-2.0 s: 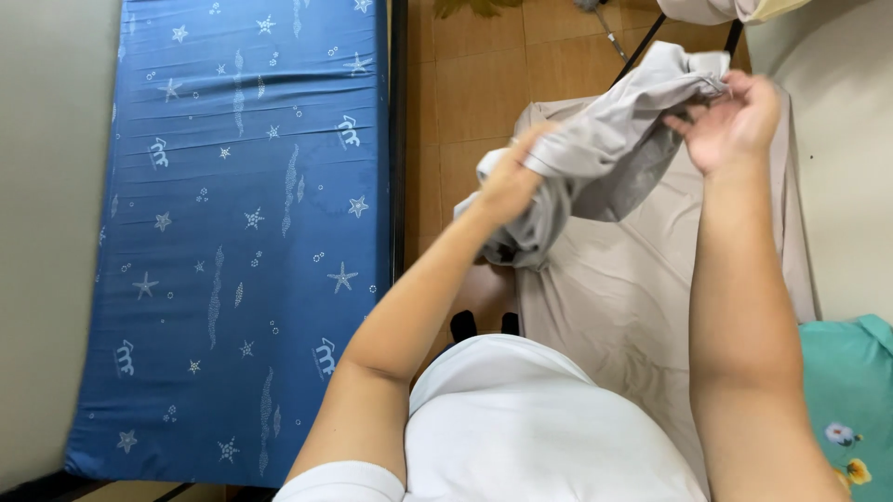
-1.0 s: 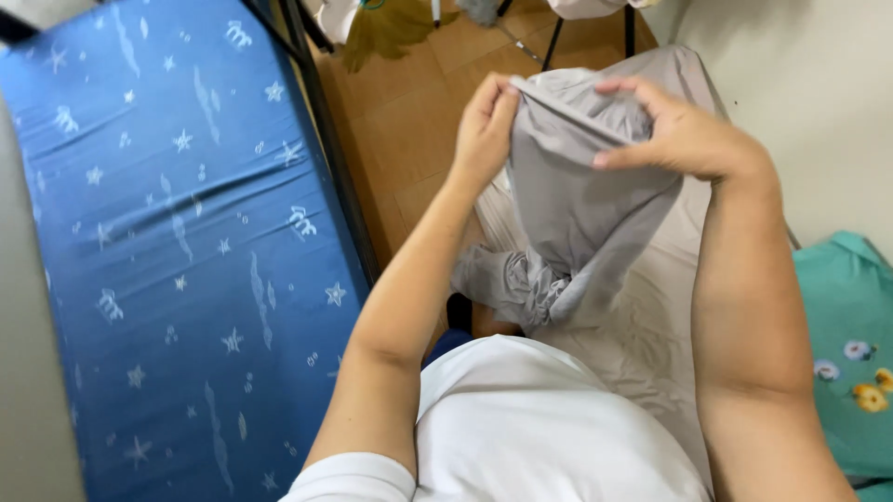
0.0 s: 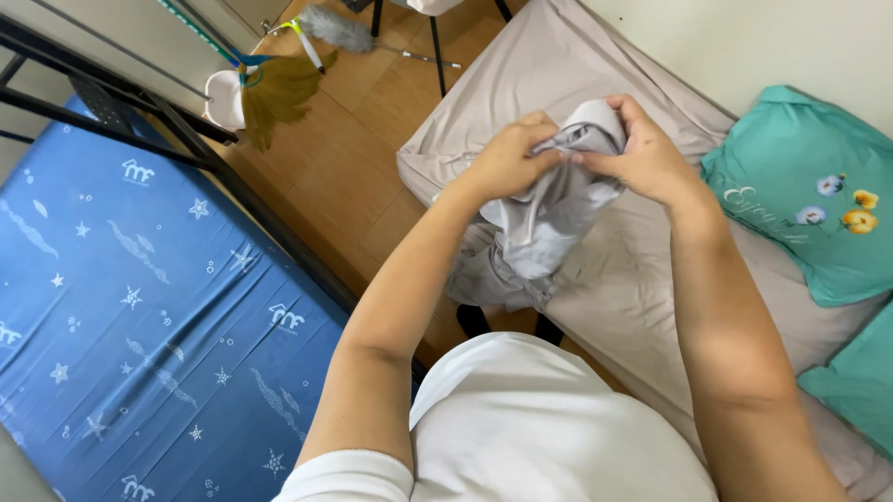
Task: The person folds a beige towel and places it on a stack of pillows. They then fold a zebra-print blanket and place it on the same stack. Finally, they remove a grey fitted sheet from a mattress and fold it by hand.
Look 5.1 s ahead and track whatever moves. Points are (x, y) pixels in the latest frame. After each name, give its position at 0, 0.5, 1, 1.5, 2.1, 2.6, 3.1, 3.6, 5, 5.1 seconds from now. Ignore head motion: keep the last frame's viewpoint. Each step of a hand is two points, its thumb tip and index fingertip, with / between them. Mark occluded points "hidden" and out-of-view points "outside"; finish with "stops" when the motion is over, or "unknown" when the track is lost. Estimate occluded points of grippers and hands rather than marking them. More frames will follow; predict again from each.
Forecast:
grey fitted sheet: (544, 209) (543, 186) (511, 198) (509, 195) (461, 144) (490, 168) (518, 131) (499, 144) (630, 194) (657, 189)
left hand: (561, 160)/(557, 138) (445, 48)/(448, 37) (487, 106)/(491, 97) (506, 157)/(489, 92) (313, 70)/(304, 48) (470, 94)/(469, 88) (456, 80)/(418, 16) (441, 26)/(445, 25) (526, 54)/(521, 86) (542, 41)/(537, 78)
right hand: (585, 160)/(596, 109) (619, 143)/(610, 145) (545, 176)/(542, 147) (528, 125)/(523, 133) (558, 84)/(543, 88) (507, 125)/(508, 105) (588, 74)/(570, 75) (568, 195)/(577, 186) unknown

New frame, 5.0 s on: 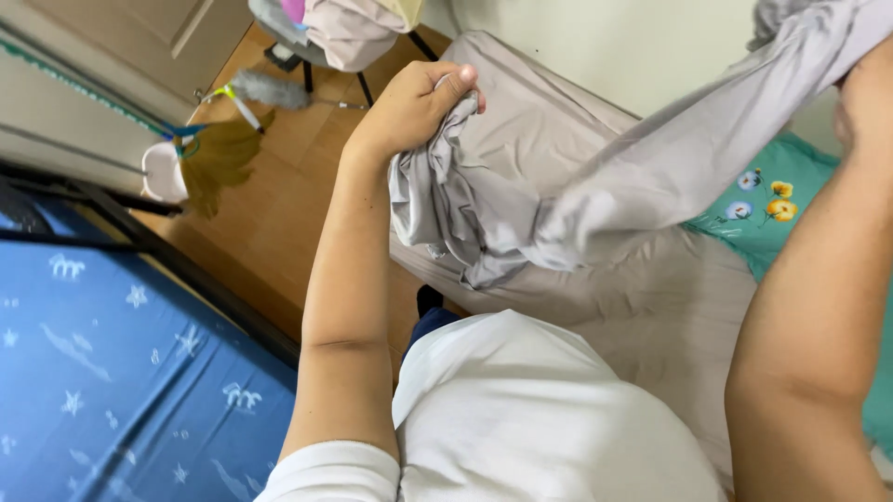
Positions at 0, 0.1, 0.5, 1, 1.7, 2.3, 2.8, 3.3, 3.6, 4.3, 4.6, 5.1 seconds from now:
grey fitted sheet: (600, 202) (619, 192) (605, 196) (573, 202) (603, 208) (573, 174) (579, 197) (589, 180) (593, 184) (588, 212) (592, 206) (581, 206)
left hand: (482, 83)/(479, 112) (496, 70)/(494, 103) (585, 122)/(577, 125) (635, 132)/(641, 127) (572, 151)/(568, 140) (557, 12)/(579, 2) unknown

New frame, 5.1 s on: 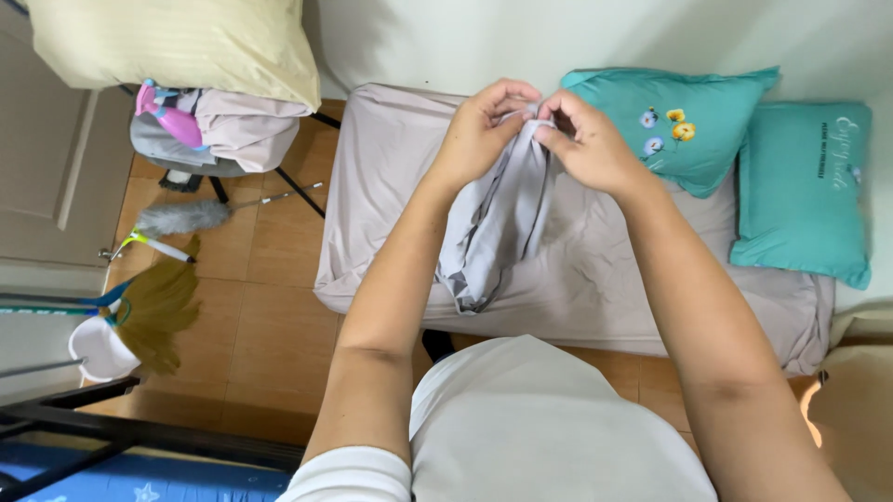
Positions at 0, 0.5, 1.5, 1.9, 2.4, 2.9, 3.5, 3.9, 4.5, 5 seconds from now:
grey fitted sheet: (500, 216) (513, 200) (561, 198) (574, 195) (590, 224) (569, 257) (578, 243) (583, 237) (593, 236) (590, 260)
left hand: (526, 117)/(533, 101) (473, 206)/(458, 180) (450, 224)/(451, 218) (447, 169)/(442, 158) (527, 196)/(524, 189) (576, 222)/(556, 208) (572, 255)/(565, 249) (570, 229)/(564, 220) (581, 239)/(582, 229) (599, 210)/(594, 202)
right hand: (537, 137)/(544, 126) (550, 91)/(562, 84) (697, 19)/(712, 26) (775, 26)/(790, 20) (669, 130)/(675, 116) (596, 202)/(590, 198) (632, 169)/(632, 165) (636, 173)/(637, 171) (650, 185)/(650, 180) (592, 225)/(599, 184)

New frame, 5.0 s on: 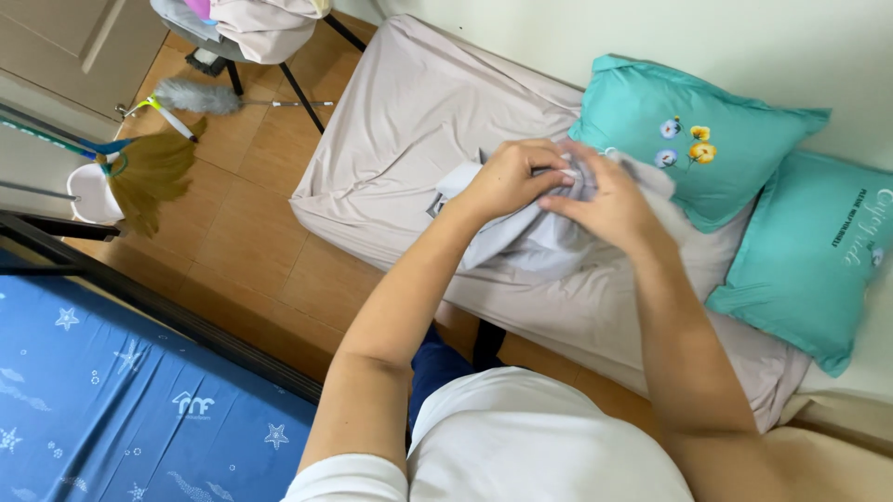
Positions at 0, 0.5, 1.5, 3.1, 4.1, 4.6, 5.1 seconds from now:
grey fitted sheet: (544, 230) (519, 211) (597, 188) (572, 180) (585, 172) (528, 165) (496, 165)
left hand: (562, 178)/(561, 169) (518, 175)/(512, 167) (495, 148)/(496, 139) unknown
right hand: (557, 195)/(577, 156) (567, 168)/(580, 153) (751, 129)/(770, 133) (719, 203)/(745, 182) (698, 90)/(734, 65) (549, 97)/(558, 96) (586, 111)/(612, 83)

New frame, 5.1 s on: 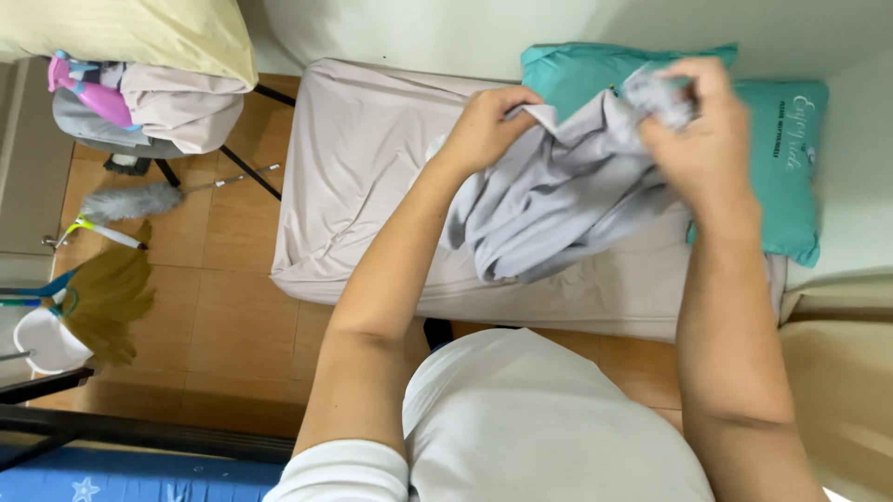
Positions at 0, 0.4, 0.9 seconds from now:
grey fitted sheet: (558, 181) (538, 200) (548, 216)
left hand: (533, 110)/(539, 101) (548, 156)/(545, 121) (537, 146)/(547, 133)
right hand: (656, 108)/(678, 74) (575, 133)/(580, 137) (590, 170)/(612, 127)

